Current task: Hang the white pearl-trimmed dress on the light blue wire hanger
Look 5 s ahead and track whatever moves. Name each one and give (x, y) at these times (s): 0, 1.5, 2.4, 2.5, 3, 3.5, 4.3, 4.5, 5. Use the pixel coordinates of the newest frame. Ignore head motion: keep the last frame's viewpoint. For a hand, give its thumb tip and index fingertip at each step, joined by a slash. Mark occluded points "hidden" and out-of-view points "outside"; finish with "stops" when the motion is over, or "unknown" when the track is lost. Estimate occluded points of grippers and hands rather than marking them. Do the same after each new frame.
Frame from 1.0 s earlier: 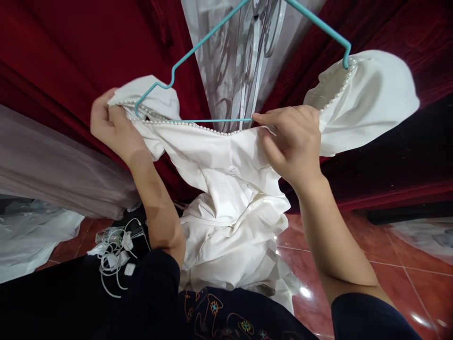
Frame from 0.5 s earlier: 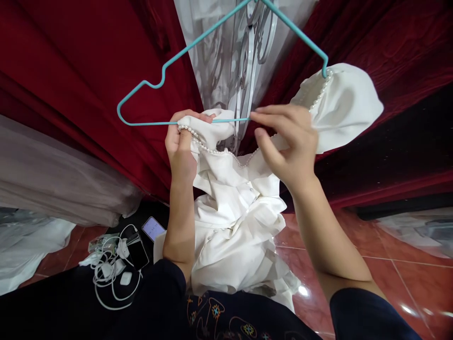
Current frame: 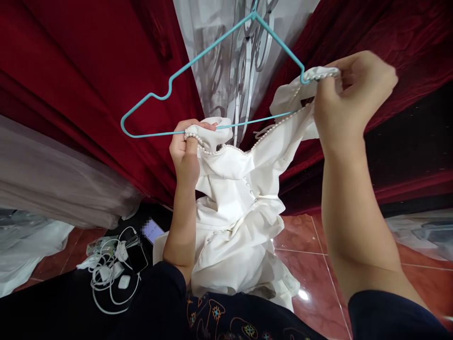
light blue wire hanger: (235, 125) (251, 125) (247, 124) (247, 124) (250, 124) (244, 126) (237, 124) stops
left hand: (195, 127)/(198, 129) (170, 91)/(159, 59) (228, 132)/(247, 130) (228, 133)/(247, 131) (230, 134)/(247, 131) (183, 107)/(173, 80) (187, 123)/(189, 126) (184, 126)/(188, 131) (184, 125)/(189, 130)
right hand: (325, 87)/(321, 74) (273, 128)/(268, 133) (393, 69)/(438, 62) (374, 66)/(424, 40) (259, 131)/(251, 118) (246, 140)/(237, 127) (263, 130)/(256, 113) (303, 102)/(327, 73) (332, 112)/(335, 115)

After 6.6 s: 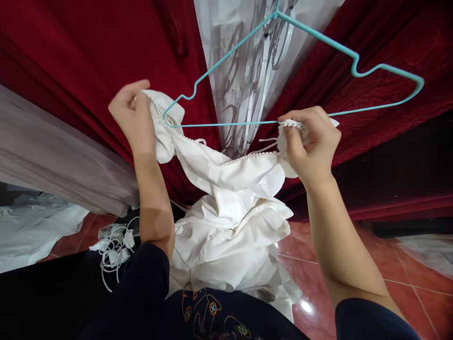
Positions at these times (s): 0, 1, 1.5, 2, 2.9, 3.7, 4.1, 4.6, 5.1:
white pearl-trimmed dress: (232, 208) (232, 208) (236, 206) (236, 202) (235, 202) (234, 202) (232, 205) (239, 200) (238, 200)
light blue wire hanger: (263, 123) (261, 123) (263, 122) (259, 120) (257, 123) (258, 118) (250, 122) (246, 120) (251, 121)
left hand: (143, 98)/(145, 82) (134, 104)/(147, 80) (181, 82)/(186, 44) (231, 126)/(253, 124) (232, 129)/(253, 127) (166, 98)/(173, 82) (188, 136)/(189, 133) (211, 120)/(213, 119) (212, 121)/(211, 121)
right hand: (289, 125)/(279, 124) (289, 125)/(276, 125) (286, 126)/(274, 124) (327, 126)/(326, 116) (365, 46)/(365, 5) (270, 134)/(259, 120) (264, 136)/(252, 122) (297, 121)/(318, 86) unknown

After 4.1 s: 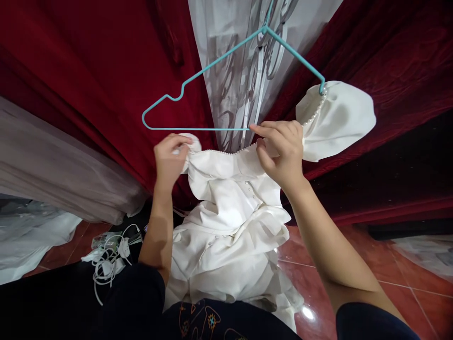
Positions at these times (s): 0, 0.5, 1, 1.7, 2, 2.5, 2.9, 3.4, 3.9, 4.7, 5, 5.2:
light blue wire hanger: (246, 129) (243, 128) (247, 129) (264, 127) (263, 128) (262, 128) (262, 131) (255, 127) (251, 131) (249, 133) stops
left hand: (185, 143)/(187, 140) (209, 128)/(210, 127) (210, 128)/(209, 128) (155, 130)/(156, 122) (190, 76)/(169, 59) (240, 135)/(258, 130) (236, 138)/(258, 133) (231, 140)/(253, 130) (183, 102)/(177, 87) (213, 130)/(220, 131) (210, 133)/(218, 133) (206, 131)/(213, 131)
right hand: (260, 143)/(248, 129) (292, 129)/(311, 97) unknown

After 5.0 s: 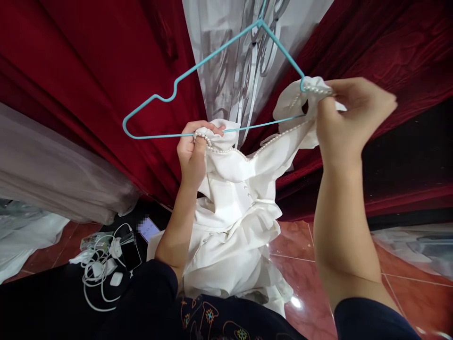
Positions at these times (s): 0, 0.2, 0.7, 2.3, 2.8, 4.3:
light blue wire hanger: (241, 128) (241, 127) (245, 125) (257, 126) (253, 127) (243, 127)
left hand: (205, 129)/(213, 129) (200, 126)/(207, 127) (208, 125)/(212, 126) (226, 136)/(254, 134) (223, 137)/(250, 136) (162, 125)/(167, 131)
right hand: (323, 98)/(321, 84) (340, 100)/(335, 89) (279, 127)/(273, 116) (367, 113)/(376, 93) unknown

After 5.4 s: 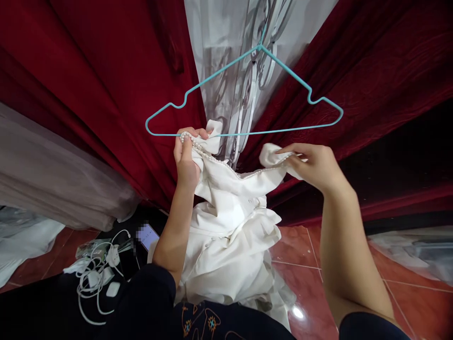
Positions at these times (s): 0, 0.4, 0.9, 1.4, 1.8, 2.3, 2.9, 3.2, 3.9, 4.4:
light blue wire hanger: (244, 133) (252, 134) (254, 137) (256, 134) (253, 135) (252, 135) (248, 137) (244, 136) (244, 136) (249, 136)
left hand: (191, 130)/(194, 138) (191, 139)/(195, 139) (156, 98)/(157, 71) (233, 143)/(257, 142) (225, 143)/(250, 140) (224, 144)/(248, 138) (189, 114)/(191, 90) (143, 125)/(145, 115) (194, 135)/(201, 140) (199, 133)/(204, 138)
right hand: (290, 154)/(284, 150) (269, 138)/(262, 135) (271, 141)/(263, 139) (275, 147)/(265, 139) (368, 115)/(371, 114) (322, 85)/(330, 52) (252, 147)/(243, 137) (260, 146)/(248, 137) (303, 112)/(315, 95) (299, 146)/(294, 145)

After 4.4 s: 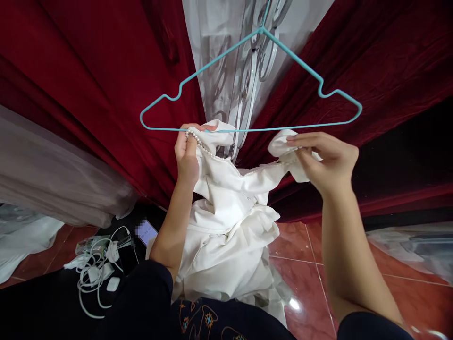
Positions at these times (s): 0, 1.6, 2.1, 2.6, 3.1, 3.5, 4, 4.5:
left hand: (195, 128)/(201, 133) (226, 135)/(249, 134) (241, 146)/(244, 134) (243, 148)/(246, 136) (242, 148)/(246, 137) (225, 135)/(235, 126) (162, 97)/(167, 96) (164, 129)/(162, 141)
right hand: (300, 141)/(295, 140) (349, 137)/(368, 122) (353, 59)/(342, 56) (366, 58)/(359, 51) (337, 63)/(327, 51) (250, 148)/(248, 128) (254, 145)/(251, 130) (253, 143)/(250, 130)

